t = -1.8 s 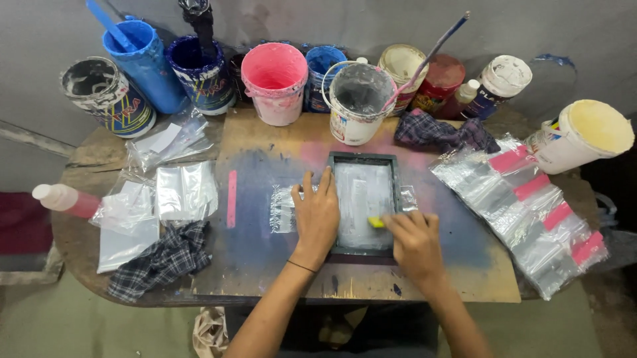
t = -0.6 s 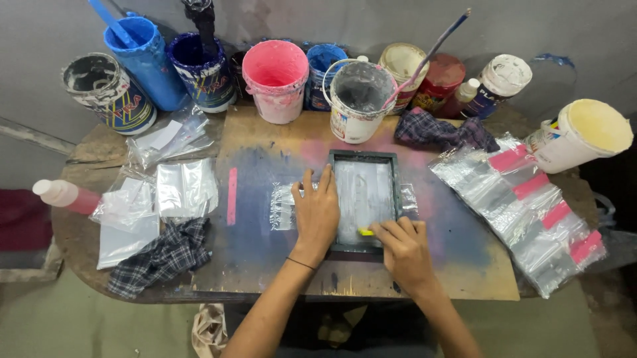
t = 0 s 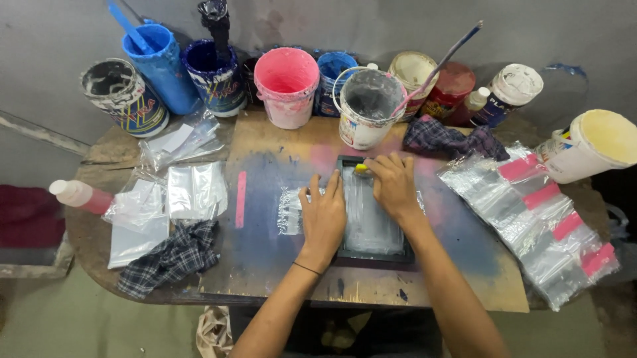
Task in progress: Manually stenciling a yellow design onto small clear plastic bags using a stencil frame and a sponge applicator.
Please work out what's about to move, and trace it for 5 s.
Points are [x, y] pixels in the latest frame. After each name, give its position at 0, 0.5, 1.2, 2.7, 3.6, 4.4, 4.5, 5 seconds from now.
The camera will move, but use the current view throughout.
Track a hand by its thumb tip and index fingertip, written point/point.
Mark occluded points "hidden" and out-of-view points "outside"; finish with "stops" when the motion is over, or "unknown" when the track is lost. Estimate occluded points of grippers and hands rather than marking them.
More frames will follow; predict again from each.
yellow squeegee applicator: [362, 169] [365, 241] [351, 176] [380, 203] [388, 229] [374, 233] [375, 231] [359, 171]
right hand: [370, 168]/[365, 166] [380, 241]/[368, 234] [364, 174]/[354, 174] [392, 204]/[385, 201] [402, 232]/[392, 225] [388, 234]/[377, 226] [389, 231]/[377, 224] [367, 170]/[358, 167]

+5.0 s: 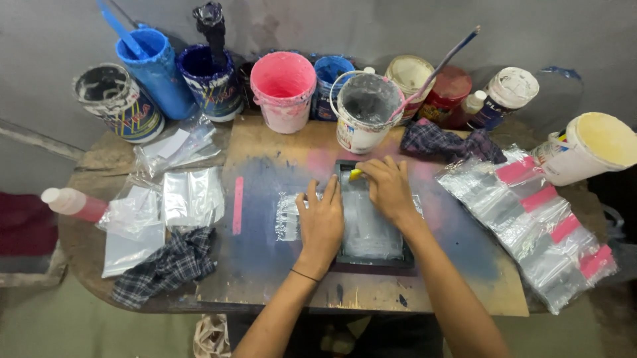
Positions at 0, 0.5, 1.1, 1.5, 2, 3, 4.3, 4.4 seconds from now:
yellow squeegee applicator: [356, 175] [365, 239] [369, 208] [379, 217] [381, 184] [348, 164] [365, 177] [367, 191]
right hand: [365, 173]/[355, 170] [381, 237]/[367, 231] [377, 216]/[372, 214] [393, 219]/[385, 217] [398, 186]/[387, 181] [358, 164]/[351, 162] [378, 178]/[368, 176] [381, 190]/[368, 187]

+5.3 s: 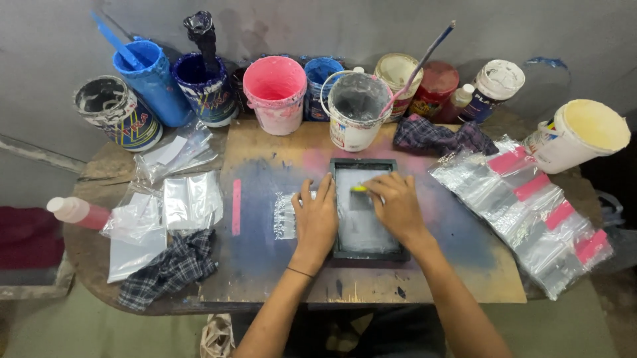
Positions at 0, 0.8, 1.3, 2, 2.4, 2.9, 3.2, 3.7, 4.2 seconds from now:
yellow squeegee applicator: [359, 191] [363, 172] [363, 230] [366, 172] stops
left hand: [329, 197]/[332, 183] [326, 197]/[333, 182] [325, 199]/[332, 183] [325, 198]/[333, 182] [326, 200]/[332, 184] [309, 214]/[314, 197] [314, 220]/[320, 203] stops
right hand: [368, 192]/[364, 188] [370, 171]/[367, 168] [380, 231]/[367, 232] [373, 167]/[365, 163] [392, 180]/[391, 166] [407, 195]/[406, 185] [391, 198]/[401, 186] [393, 203]/[400, 187] [394, 203]/[400, 187]

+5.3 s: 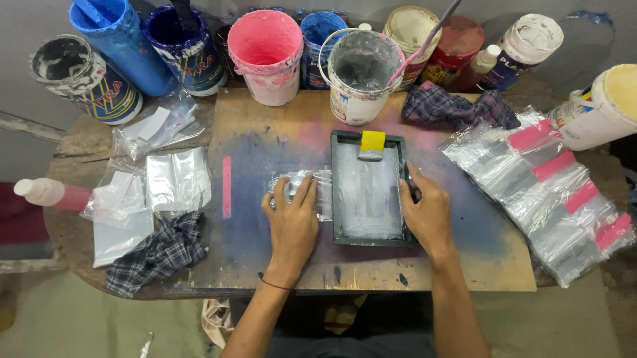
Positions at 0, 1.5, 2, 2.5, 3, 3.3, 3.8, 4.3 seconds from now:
black stencil screen frame: [371, 189] [373, 188] [402, 177] [391, 188] [387, 192] stops
strip of clear plastic bags: [326, 195] [325, 196] [309, 200] stops
left hand: [306, 202]/[315, 184] [306, 203]/[314, 185] [285, 210]/[294, 189] [284, 207]/[295, 184] [325, 208]/[336, 189] stops
right hand: [401, 183]/[408, 165] [402, 183]/[406, 165] [432, 178]/[439, 160] [420, 183]/[426, 165] stops

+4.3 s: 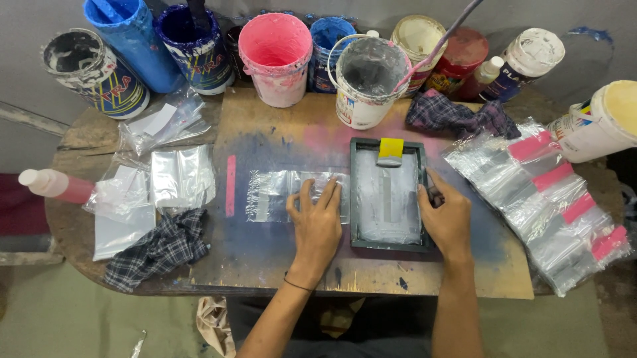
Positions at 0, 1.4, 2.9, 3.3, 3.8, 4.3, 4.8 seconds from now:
yellow squeegee applicator: [390, 152] [390, 152] [389, 149] [386, 171] [390, 223] [402, 147] [400, 188]
left hand: [328, 206]/[339, 188] [328, 205]/[340, 187] [354, 185]/[358, 167] stops
right hand: [420, 189]/[426, 171] [420, 186]/[427, 170] [393, 149]/[392, 136] [397, 177]/[387, 172] [406, 228]/[394, 222] [412, 146]/[410, 145] [426, 194]/[408, 184]

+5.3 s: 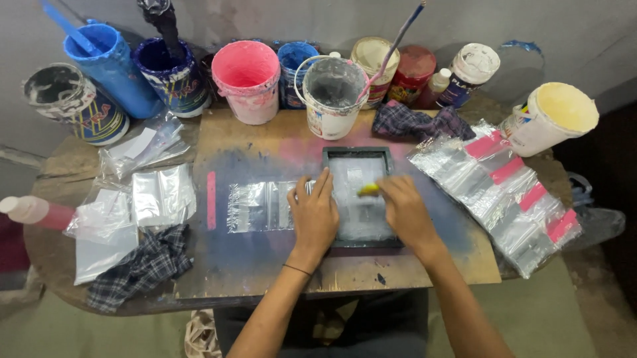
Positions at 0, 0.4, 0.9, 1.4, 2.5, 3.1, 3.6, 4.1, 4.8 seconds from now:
yellow squeegee applicator: [369, 190] [337, 152] [342, 191] [354, 197] [366, 232] [357, 177] [367, 230] [370, 152] [380, 226]
left hand: [327, 197]/[330, 175] [328, 194]/[313, 160] [329, 193]/[317, 163] [328, 191]/[319, 162] [325, 193]/[319, 165] stops
right hand: [386, 192]/[374, 185] [345, 147]/[340, 147] [357, 187]/[347, 191] [368, 196]/[357, 194] [381, 229]/[368, 227] [370, 178]/[360, 175] [382, 230]/[371, 229] [379, 151]/[374, 146] [404, 230]/[388, 218]

